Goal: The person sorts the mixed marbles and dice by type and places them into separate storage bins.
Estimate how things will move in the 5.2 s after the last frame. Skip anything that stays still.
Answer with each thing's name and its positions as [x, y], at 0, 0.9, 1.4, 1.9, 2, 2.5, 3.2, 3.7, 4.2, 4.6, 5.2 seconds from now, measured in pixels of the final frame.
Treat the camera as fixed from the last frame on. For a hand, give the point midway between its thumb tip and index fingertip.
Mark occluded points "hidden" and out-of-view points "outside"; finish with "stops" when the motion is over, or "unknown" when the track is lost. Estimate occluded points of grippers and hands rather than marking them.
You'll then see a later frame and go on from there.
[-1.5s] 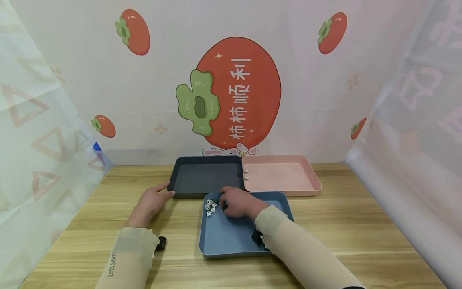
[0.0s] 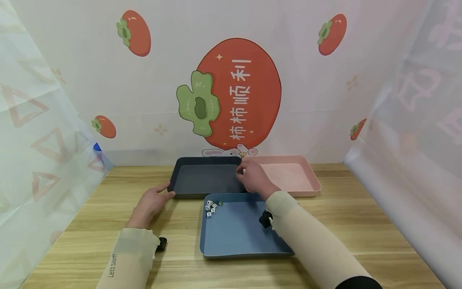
green glass marble: [220, 203] [220, 203] [220, 203] [220, 203] [220, 203] [220, 203] [222, 207] [222, 206] [222, 204] [232, 176] [238, 169]
right hand: [236, 175] [241, 173] [231, 175] [220, 201] [221, 203] [222, 206] [221, 209] [221, 209] [221, 206] [231, 176] [240, 170]

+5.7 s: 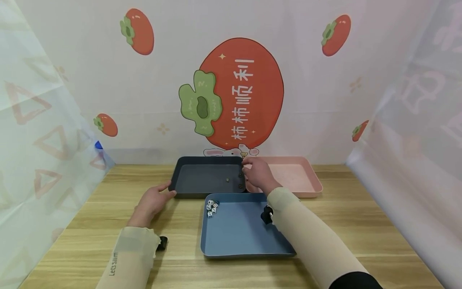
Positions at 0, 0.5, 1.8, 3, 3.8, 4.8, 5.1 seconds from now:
white die: [209, 207] [209, 207] [209, 207] [209, 207] [209, 207] [228, 182] [242, 171]
right hand: [242, 167] [241, 169] [217, 192] [209, 209] [208, 209] [229, 184] [243, 174]

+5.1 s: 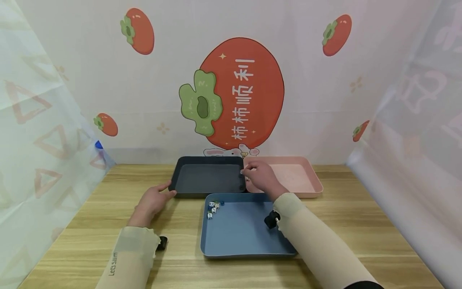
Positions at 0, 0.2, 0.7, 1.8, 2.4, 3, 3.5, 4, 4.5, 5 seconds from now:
white die: [242, 171] [247, 169] [252, 170] [251, 186] stops
blue glass marble: [222, 203] [222, 203] [222, 203] [222, 203] [222, 203] [222, 204] [224, 205] [226, 204] [227, 204] [224, 192]
right hand: [243, 174] [249, 171] [253, 169] [245, 167] [222, 201] [222, 206] [223, 208] [226, 208] [225, 208] [224, 194]

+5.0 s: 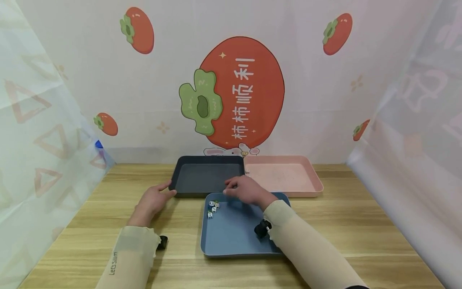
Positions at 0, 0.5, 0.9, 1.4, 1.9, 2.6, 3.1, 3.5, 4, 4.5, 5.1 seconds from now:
blue glass marble: [224, 191] [236, 171] [236, 167] [207, 189] stops
right hand: [224, 194] [235, 172] [237, 166] [239, 164] [238, 166] [237, 168] [231, 175] [219, 199] [219, 209] stops

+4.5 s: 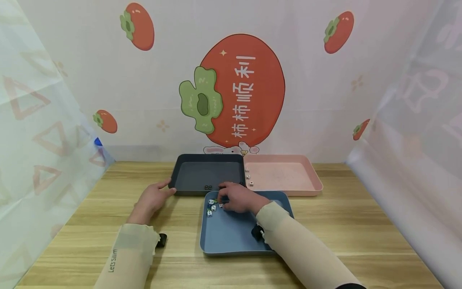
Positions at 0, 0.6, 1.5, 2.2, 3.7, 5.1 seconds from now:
white die: [221, 206] [222, 207] [223, 206] [234, 176] [248, 180] [248, 180]
right hand: [220, 207] [222, 208] [221, 209] [234, 178] [253, 166] [214, 211]

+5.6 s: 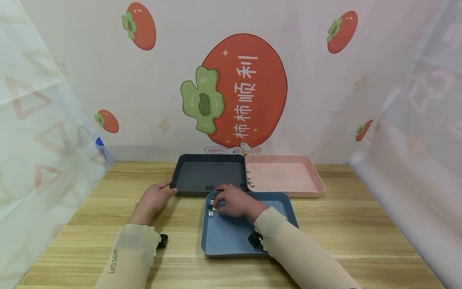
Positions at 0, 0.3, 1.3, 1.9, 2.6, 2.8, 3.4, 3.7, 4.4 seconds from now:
white die: [215, 210] [217, 211] [220, 211] [220, 209] [224, 205] [223, 207] [220, 209] stops

